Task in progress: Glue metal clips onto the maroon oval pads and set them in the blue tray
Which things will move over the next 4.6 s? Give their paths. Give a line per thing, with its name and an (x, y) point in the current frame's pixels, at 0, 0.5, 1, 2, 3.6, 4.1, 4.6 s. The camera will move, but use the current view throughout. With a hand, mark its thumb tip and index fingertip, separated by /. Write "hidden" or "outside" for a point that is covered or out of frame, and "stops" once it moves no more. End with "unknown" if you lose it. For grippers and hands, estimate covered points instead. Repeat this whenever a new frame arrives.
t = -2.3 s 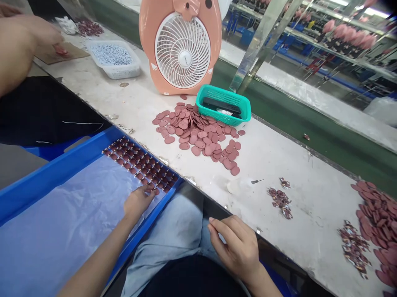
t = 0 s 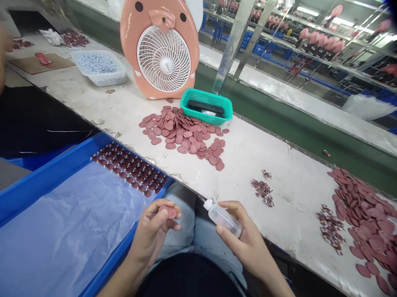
translucent glue bottle: (223, 219) (252, 260) (249, 260) (250, 261) (235, 174) stops
maroon oval pad: (169, 212) (181, 221) (183, 225) (183, 227) hidden (176, 190) (179, 234)
metal clip: hidden hidden hidden hidden (276, 120) (293, 128) (223, 217)
left hand: (168, 207)/(172, 206) (175, 218)/(185, 206) (182, 223)/(190, 211) (181, 226)/(191, 214) unknown
right hand: (220, 225)/(221, 208) (253, 283)/(239, 232) (244, 275)/(233, 233) (243, 275)/(234, 235) (278, 120)/(282, 120) (293, 119)/(290, 121) (227, 220)/(220, 208)

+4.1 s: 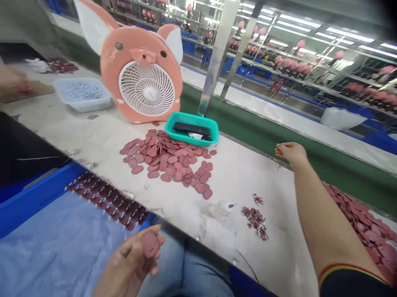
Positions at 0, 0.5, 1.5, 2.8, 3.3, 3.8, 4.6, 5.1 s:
maroon oval pad: (150, 244) outside outside hidden outside outside outside outside
metal clip: (277, 149) (201, 283) outside hidden outside outside outside outside
left hand: (143, 239)/(156, 231) outside/(156, 292) outside unknown
right hand: (276, 141)/(274, 142) outside/(195, 282) outside unknown

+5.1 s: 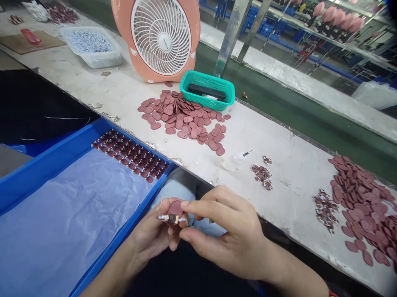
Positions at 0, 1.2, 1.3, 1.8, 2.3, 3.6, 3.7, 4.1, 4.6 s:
maroon oval pad: (176, 212) (140, 181) (146, 183) (149, 181) (149, 181) (147, 176) stops
metal clip: (172, 219) (137, 181) (141, 183) (146, 182) (145, 182) (148, 175) stops
metal clip: (245, 97) (245, 97) (245, 97) (245, 97) (245, 97) (303, 120) (301, 119) (279, 143) (279, 143)
left hand: (167, 200)/(181, 217) (140, 182)/(138, 185) (145, 184)/(143, 185) (153, 183)/(150, 182) (152, 183)/(149, 181) unknown
right hand: (186, 226)/(183, 212) (204, 210)/(201, 210) (211, 203)/(207, 202) (231, 191)/(226, 187) (231, 189)/(227, 183) (296, 121)/(301, 120) (296, 122)/(301, 121) (273, 149)/(270, 146) (205, 196)/(202, 186)

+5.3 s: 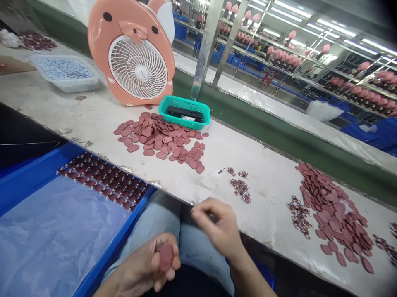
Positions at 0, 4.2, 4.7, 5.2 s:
maroon oval pad: (166, 257) hidden hidden (167, 226)
metal clip: hidden (286, 131) (274, 145) (251, 174)
right hand: (195, 211)/(192, 212) (240, 163)/(242, 150) (276, 132)/(279, 134) (250, 177)/(243, 172)

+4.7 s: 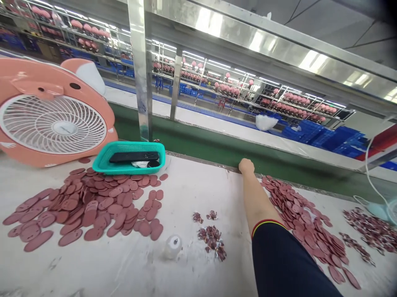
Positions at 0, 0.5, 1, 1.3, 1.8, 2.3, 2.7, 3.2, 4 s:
metal clip: (222, 197) (187, 280) hidden hidden hidden hidden hidden hidden hidden
right hand: (234, 158)/(238, 158) (200, 263)/(196, 247) unknown

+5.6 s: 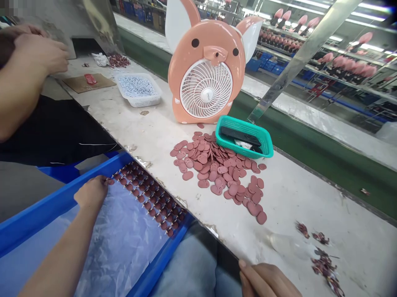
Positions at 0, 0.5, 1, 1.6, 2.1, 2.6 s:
translucent glue bottle: (288, 246) (288, 246) (300, 256) outside outside outside
left hand: (121, 177)/(111, 183) (133, 173)/(131, 168) (190, 222)/(197, 213) outside outside outside

